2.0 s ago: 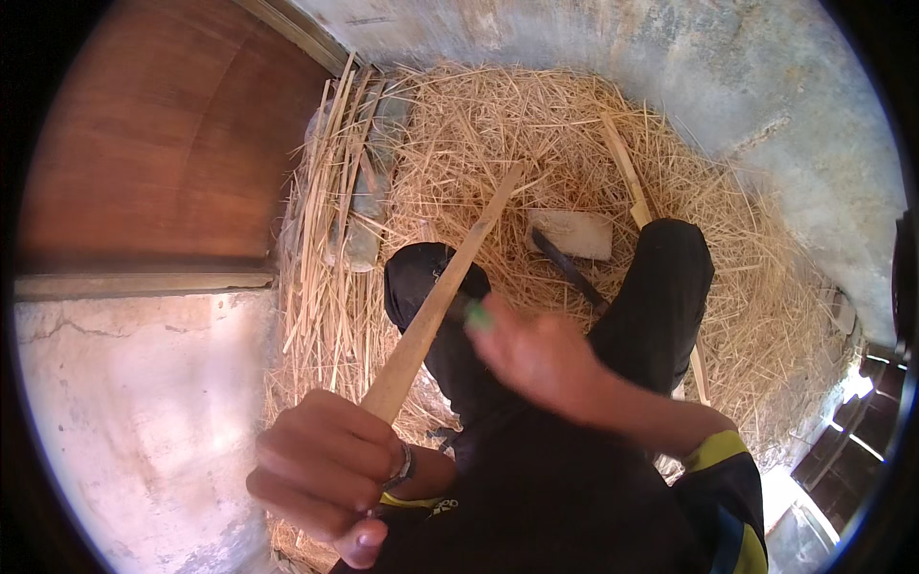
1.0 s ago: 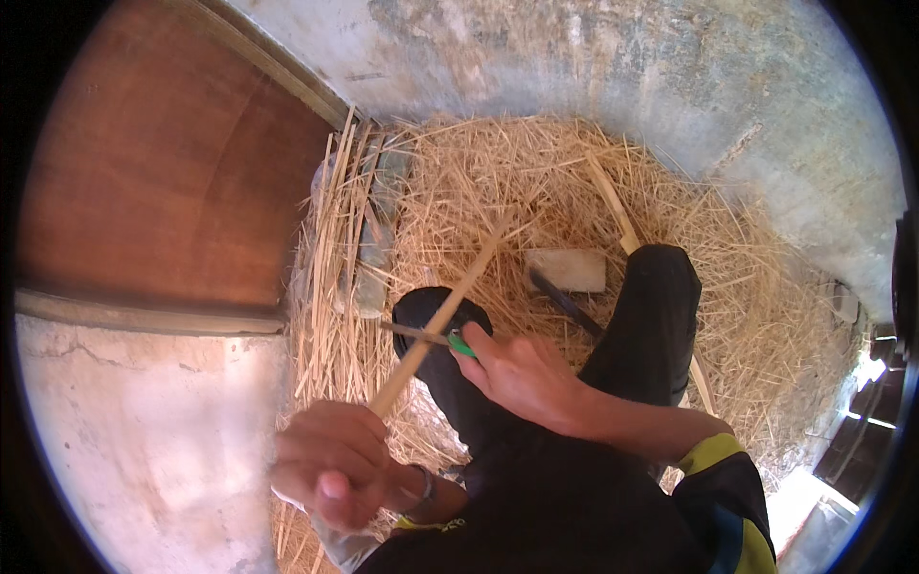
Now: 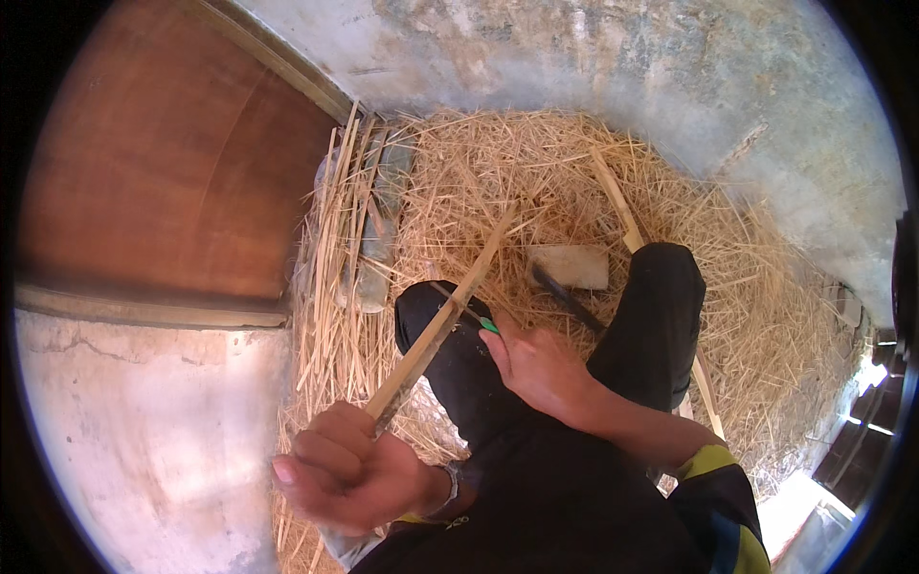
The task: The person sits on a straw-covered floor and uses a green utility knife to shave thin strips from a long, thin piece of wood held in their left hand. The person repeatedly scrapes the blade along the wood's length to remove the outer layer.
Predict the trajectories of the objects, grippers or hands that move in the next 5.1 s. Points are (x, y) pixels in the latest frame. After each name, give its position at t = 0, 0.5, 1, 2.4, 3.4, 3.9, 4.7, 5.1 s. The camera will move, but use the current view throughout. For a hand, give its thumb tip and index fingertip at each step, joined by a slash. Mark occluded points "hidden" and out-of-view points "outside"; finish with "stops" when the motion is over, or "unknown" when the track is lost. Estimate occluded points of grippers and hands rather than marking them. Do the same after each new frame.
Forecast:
long thin wood strip: (447, 316) (440, 311) (442, 308) (432, 326) (430, 307) (415, 318) (405, 311) (412, 304)
green utility knife: (484, 323) (473, 302) (473, 311) (509, 291) (574, 271) stops
dark machete with wooden handle: (569, 300) (569, 300) (569, 300) hidden (568, 296) (574, 306) (492, 239) (485, 269)
left hand: (283, 471)/(336, 492) (254, 458)/(320, 479) (250, 453)/(294, 459) (257, 444)/(309, 477) (244, 430)/(304, 458) (247, 443)/(303, 463) (228, 418)/(286, 454) (224, 404)/(280, 444)
right hand: (479, 349)/(500, 341) (474, 337)/(486, 326) (469, 342)/(484, 335) (508, 271)/(505, 292) (595, 323)/(605, 306) (587, 323)/(589, 308) (533, 297)/(537, 288) (505, 303)/(512, 291)

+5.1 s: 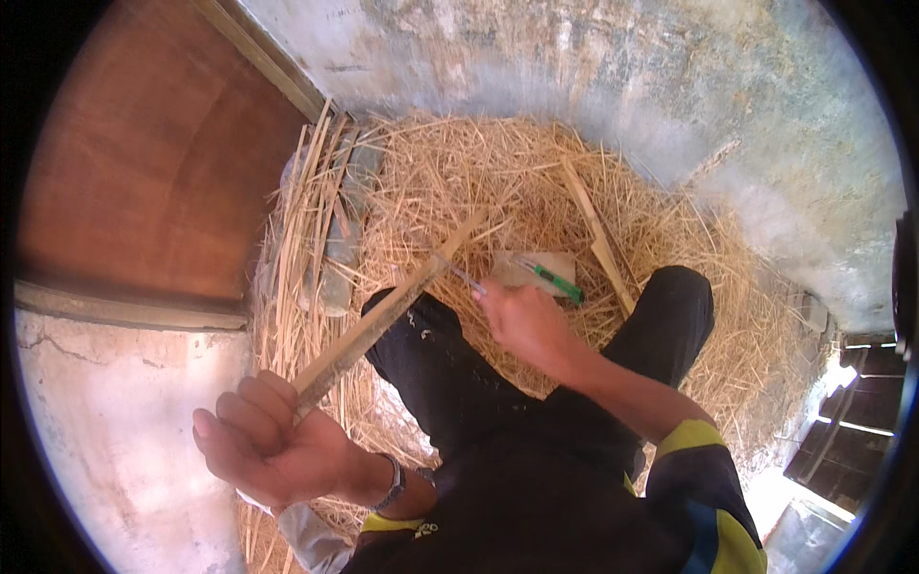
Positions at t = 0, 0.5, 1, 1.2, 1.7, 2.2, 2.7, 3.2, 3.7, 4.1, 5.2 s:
long thin wood strip: (393, 306) (398, 305) (398, 289) (401, 285) (377, 278) (388, 255) (412, 229) (392, 218) (387, 232) (399, 276) (416, 319)
green utility knife: (551, 278) (551, 278) (551, 278) (551, 278) (551, 278) (551, 278) (551, 278) (551, 278) (556, 275) (559, 272) (441, 325)
dark machete with wooden handle: (459, 273) (460, 255) (468, 246) (468, 242) (473, 235) (504, 228) (521, 229) (515, 226) (544, 222) (554, 233) (554, 233)
left hand: (191, 414)/(253, 458) (190, 422)/(254, 466) (176, 414)/(233, 451) (173, 411)/(234, 454) (147, 355)/(199, 402) (152, 279)/(213, 354) (144, 241)/(198, 319) (122, 229)/(168, 305) (122, 256)/(159, 298) (162, 381)/(208, 422) (251, 487)/(321, 504)
right hand: (478, 309)/(485, 296) (492, 296)/(501, 291) (497, 282)/(504, 274) (498, 288)/(506, 279) (485, 255)/(491, 266) (518, 247)/(525, 250) (526, 256)/(532, 255) (524, 262)/(524, 262) (545, 248)/(552, 249) (548, 300)/(560, 281) (472, 354)/(472, 323)

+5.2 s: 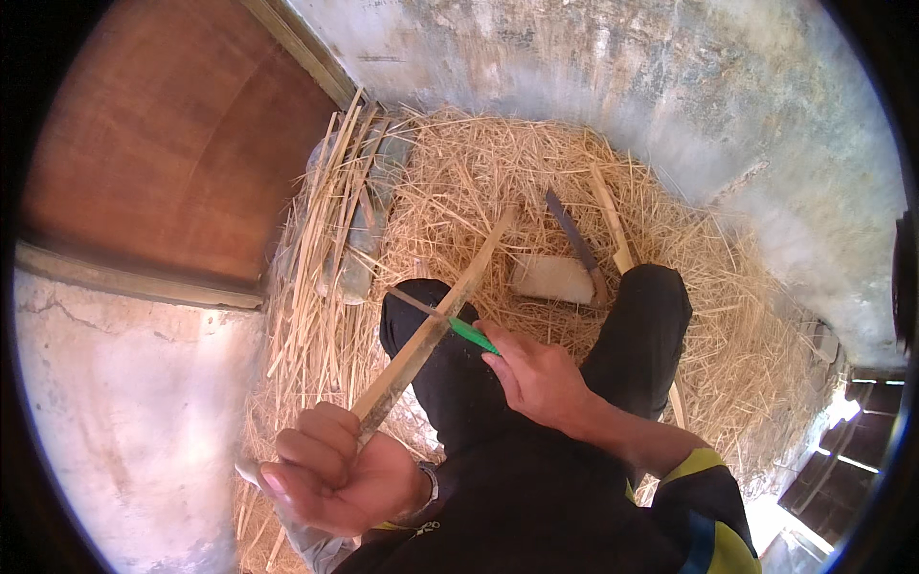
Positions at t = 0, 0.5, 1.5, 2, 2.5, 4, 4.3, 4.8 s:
long thin wood strip: (439, 321) (438, 325) (436, 316) (427, 320) (416, 324) (437, 320) (433, 326) (422, 321)
green utility knife: (462, 329) (519, 299) (473, 330) (437, 359) (431, 350) (468, 332) (466, 331) (445, 360)
left hand: (261, 473)/(327, 495) (255, 480)/(315, 497) (244, 474)/(315, 491) (235, 461)/(306, 485) (234, 461)/(299, 484) (251, 471)/(306, 491) (252, 472)/(306, 492) (231, 459)/(283, 480)
right hand: (488, 358)/(490, 328) (530, 320)/(536, 300) (488, 374)/(486, 343) (469, 393)/(467, 362) (461, 383)/(465, 358) (487, 371)/(503, 359) (484, 361)/(501, 350) (471, 375)/(493, 364)

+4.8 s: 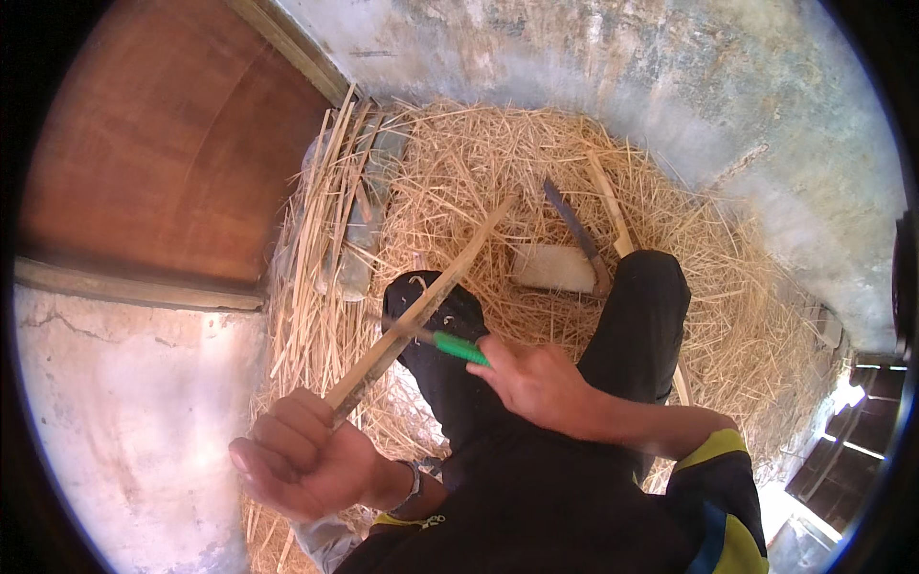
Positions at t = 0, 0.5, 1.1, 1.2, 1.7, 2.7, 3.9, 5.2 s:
long thin wood strip: (427, 304) (427, 312) (441, 298) (439, 301) (451, 308) (448, 307) (459, 320) (470, 322)
green utility knife: (451, 344) (483, 300) (522, 279) (506, 289) (465, 362) (460, 349) (463, 396) (489, 383)
left hand: (231, 455)/(287, 476) (247, 466)/(303, 489) (246, 467)/(304, 480) (252, 471)/(304, 487) (389, 530)/(344, 505) (402, 526)/(340, 507) (420, 522)/(356, 505) (455, 529)/(377, 516)
right hand: (478, 361)/(499, 349) (497, 330)/(517, 321) (522, 311)/(535, 303) (515, 316)/(529, 306) (491, 378)/(512, 371) (482, 367)/(513, 367) (482, 417)/(518, 404) (508, 394)/(526, 387)

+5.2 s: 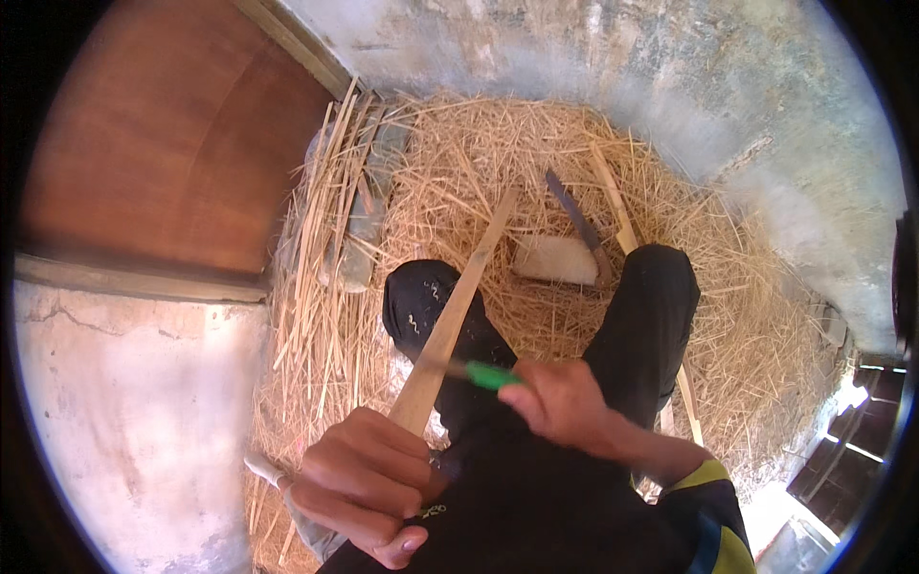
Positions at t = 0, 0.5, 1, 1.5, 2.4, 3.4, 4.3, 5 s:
long thin wood strip: (455, 311) (461, 301) (458, 301) (447, 297) (437, 293) (442, 298) (458, 296) (450, 289)
green utility knife: (482, 375) (477, 329) (471, 343) (469, 330) (501, 279) (431, 389) (452, 391) (464, 414)
left hand: (434, 522)/(360, 506) (413, 516)/(353, 500) (399, 520)/(345, 499) (375, 506)/(331, 489) (337, 499)/(307, 482) (302, 477)/(326, 485) (422, 514)/(351, 499) (382, 516)/(345, 499)
right hand: (501, 386)/(521, 379) (494, 346)/(518, 346) (485, 364)/(511, 364) (493, 348)/(518, 349) (513, 303)/(536, 307) (461, 417)/(499, 408) (468, 420)/(504, 405) (485, 440)/(507, 429)

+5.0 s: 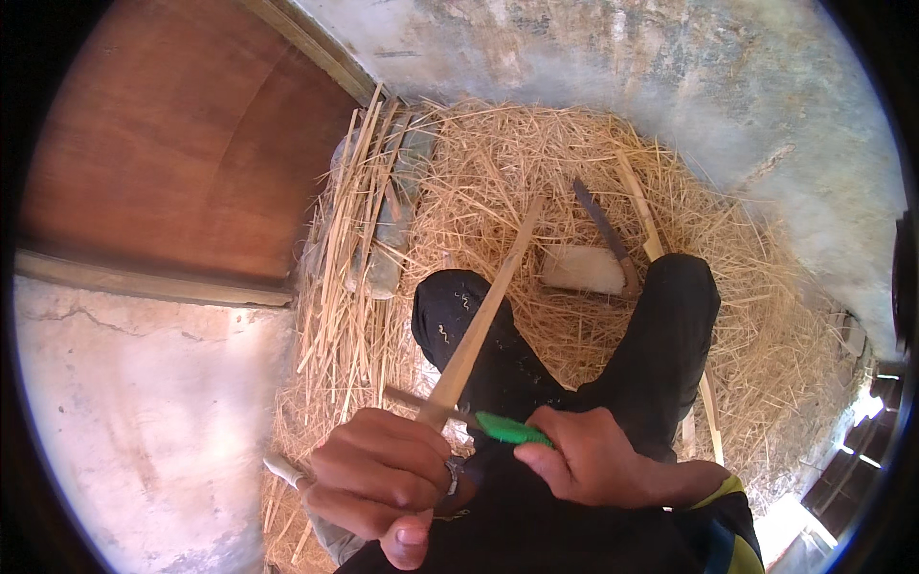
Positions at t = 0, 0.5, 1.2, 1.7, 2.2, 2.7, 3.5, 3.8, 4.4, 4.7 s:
long thin wood strip: (488, 309) (480, 328) (470, 313) (484, 303) (460, 304) (470, 304) (440, 311) stops
green utility knife: (494, 426) (550, 351) (519, 356) (506, 357) (489, 345) (499, 337) (473, 343) (478, 338) (474, 327) (479, 323)
left hand: (419, 529)/(378, 509) (399, 536)/(377, 516) (403, 526)/(383, 503) (362, 511)/(367, 496) (298, 488)/(339, 491) (280, 469)/(335, 489) (249, 436)/(302, 467) (250, 438)/(303, 470) stops
right hand: (514, 452)/(535, 440) (550, 372)/(574, 369) (536, 393)/(563, 389) (512, 381)/(541, 379) (499, 368)/(528, 368) (502, 367)/(523, 367) (485, 371)/(510, 362) (491, 356)/(520, 356) (483, 350)/(517, 350) (482, 355)/(515, 353)

